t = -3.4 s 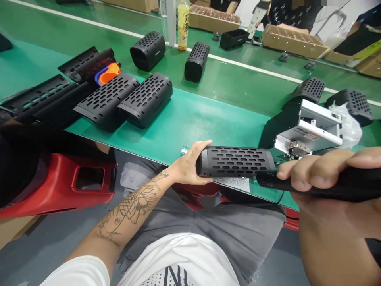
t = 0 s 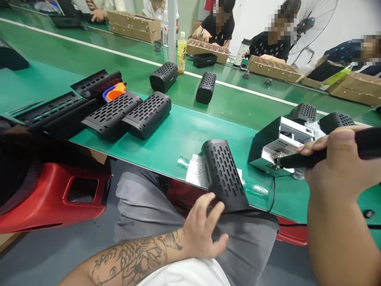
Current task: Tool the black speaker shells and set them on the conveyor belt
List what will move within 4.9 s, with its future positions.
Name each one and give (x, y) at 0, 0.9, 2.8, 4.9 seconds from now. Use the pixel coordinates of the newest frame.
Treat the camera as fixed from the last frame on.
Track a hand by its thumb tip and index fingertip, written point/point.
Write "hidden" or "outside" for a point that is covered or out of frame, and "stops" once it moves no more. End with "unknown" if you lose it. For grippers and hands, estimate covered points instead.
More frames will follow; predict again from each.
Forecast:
black electric screwdriver: (330, 153) (332, 185) hidden (273, 184)
black perforated speaker shell: (224, 175) (231, 168) (228, 169) (226, 170)
left hand: (225, 233)/(223, 205) (227, 184)/(237, 154) (223, 185)/(232, 154) (229, 169)/(223, 154)
right hand: (334, 134)/(335, 137) (366, 187)/(347, 174) unknown

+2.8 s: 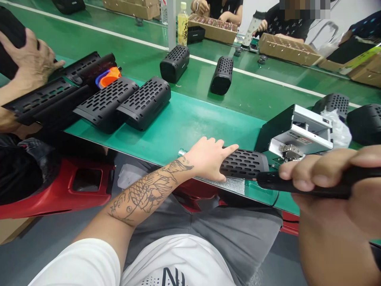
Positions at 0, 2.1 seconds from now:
left hand: (226, 179)/(237, 146) (233, 162)/(227, 146)

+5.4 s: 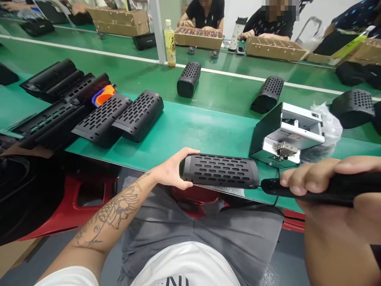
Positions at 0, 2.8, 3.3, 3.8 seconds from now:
black electric screwdriver: (327, 188) hidden hidden (293, 188)
left hand: (190, 184)/(199, 153) (204, 186)/(198, 153) (214, 194)/(212, 187) (215, 190)/(216, 192)

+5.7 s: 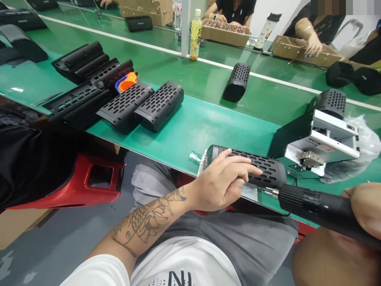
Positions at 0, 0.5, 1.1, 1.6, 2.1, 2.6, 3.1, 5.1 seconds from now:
black electric screwdriver: hidden hidden (254, 166) (252, 163) (363, 182) outside outside (326, 181)
black perforated speaker shell: (246, 168) (243, 169) (237, 165) (236, 166) (231, 169) (239, 174) (237, 164) (242, 168)
left hand: (241, 183)/(248, 187) (232, 189)/(239, 195) (216, 178)/(227, 148) (217, 178)/(227, 151) (230, 212)/(216, 175) (241, 189)/(259, 164) (242, 183)/(255, 151) (234, 182)/(246, 151)

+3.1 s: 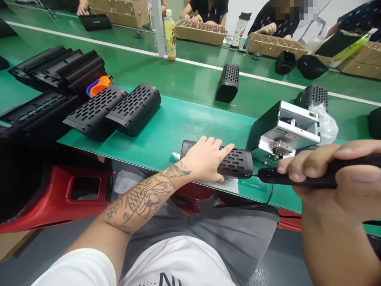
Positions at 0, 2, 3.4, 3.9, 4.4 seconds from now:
black electric screwdriver: (324, 174) (271, 169) (326, 144) (292, 155) (228, 175)
left hand: (222, 178)/(232, 145) (213, 178)/(223, 146) (214, 161)/(218, 145) (196, 155)/(201, 146) (197, 155)/(201, 147)
right hand: (343, 172)/(333, 159) (276, 170)/(283, 159) (329, 125)/(336, 133) unknown

